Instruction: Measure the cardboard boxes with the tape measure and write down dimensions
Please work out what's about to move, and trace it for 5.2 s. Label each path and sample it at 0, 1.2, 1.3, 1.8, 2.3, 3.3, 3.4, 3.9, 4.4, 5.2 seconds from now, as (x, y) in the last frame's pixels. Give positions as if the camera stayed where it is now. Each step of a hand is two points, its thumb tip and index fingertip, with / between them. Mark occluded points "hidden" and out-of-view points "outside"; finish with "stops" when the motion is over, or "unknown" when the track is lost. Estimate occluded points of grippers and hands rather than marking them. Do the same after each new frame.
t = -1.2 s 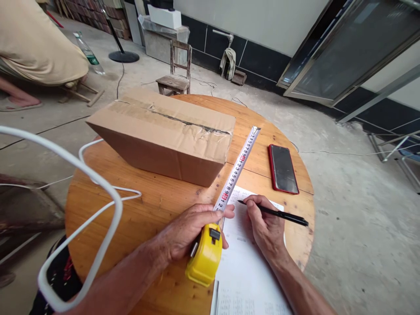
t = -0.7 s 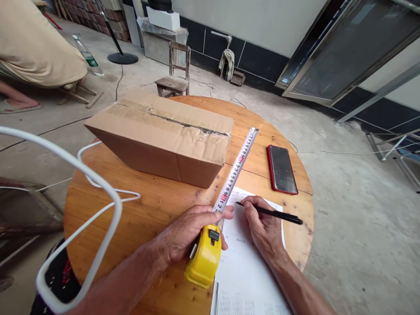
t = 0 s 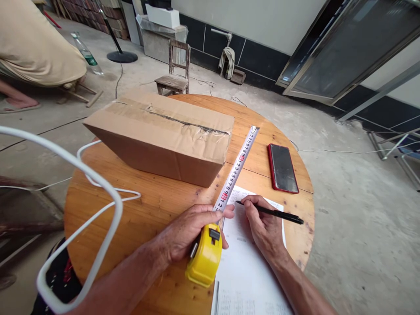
yellow tape measure: (205, 255) (205, 255) (205, 255) (205, 255) (205, 255) (205, 254) (206, 255) (205, 251) (205, 250) (201, 246)
black pen: (272, 213) (271, 213) (271, 213) (272, 213) (271, 213) (277, 212) (280, 213) (291, 203) (287, 266) (276, 255)
left hand: (224, 211)/(233, 211) (223, 211)/(233, 211) (224, 211)/(233, 211) (224, 211)/(234, 211) (224, 212)/(234, 215) (224, 213)/(235, 215) (224, 213)/(235, 216) (224, 216)/(234, 216) (227, 218)/(234, 217) (224, 216)/(230, 212)
right hand: (247, 203)/(243, 205) (246, 202)/(242, 204) (246, 202)/(242, 204) (246, 202)/(242, 205) (246, 203)/(241, 205) (249, 202)/(245, 204) (254, 200)/(249, 202) (270, 192)/(263, 184) (272, 249)/(266, 231) (265, 239)/(259, 222)

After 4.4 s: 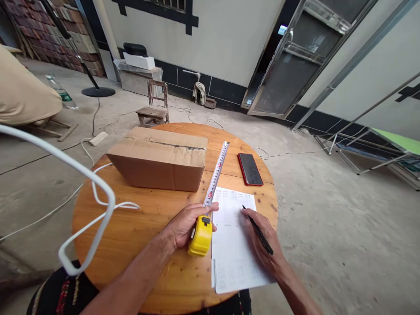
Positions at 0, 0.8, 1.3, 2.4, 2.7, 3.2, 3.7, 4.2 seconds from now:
black pen: (259, 232) (250, 226) (248, 226) (248, 225) (247, 225) (252, 221) (251, 197) (245, 198)
right hand: (248, 223)/(243, 213) (242, 217)/(236, 207) (240, 217)/(235, 207) (241, 216)/(236, 206) (240, 218)/(235, 207) (243, 216)/(238, 206) (235, 191)/(232, 192) (230, 192)/(227, 193)

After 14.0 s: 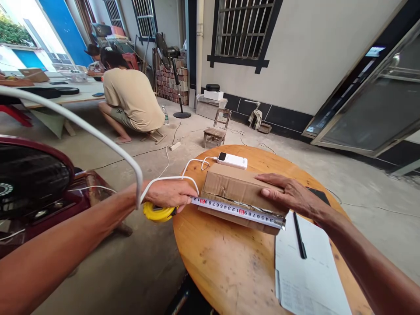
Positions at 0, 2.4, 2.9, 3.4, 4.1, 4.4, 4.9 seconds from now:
yellow tape measure: (159, 211) hidden (211, 308) (237, 314) (285, 261) (287, 264) (291, 272)
black pen: (299, 234) (299, 234) (299, 234) (354, 245) (298, 210) (300, 220) (367, 240)
brown cardboard box: (244, 198) (230, 183) stops
right hand: (262, 191)/(254, 180) (283, 210)/(277, 194) (323, 253)/(304, 239) (351, 252)/(346, 243) (304, 219)/(299, 221) (305, 228)/(298, 225) (362, 238)/(358, 238)

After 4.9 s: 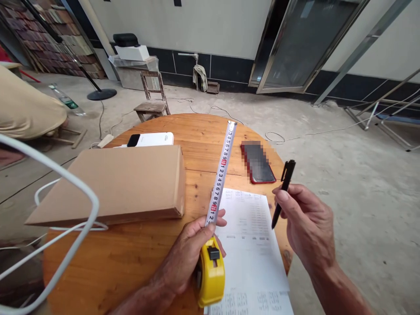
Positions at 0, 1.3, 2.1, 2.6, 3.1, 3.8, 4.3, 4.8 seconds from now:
yellow tape measure: (211, 270) (212, 262) stops
black pen: (283, 194) (258, 209) (253, 210) (257, 208) (256, 208) (254, 209) (255, 208) (260, 207)
left hand: (216, 221)/(224, 226) (213, 217)/(221, 216) stops
right hand: (279, 193)/(277, 192) (235, 201)/(232, 204) (232, 202)/(228, 205) (234, 201)/(231, 205) (234, 201)/(232, 205) (233, 203)/(230, 206) (233, 202)/(231, 206) (237, 200)/(234, 204)

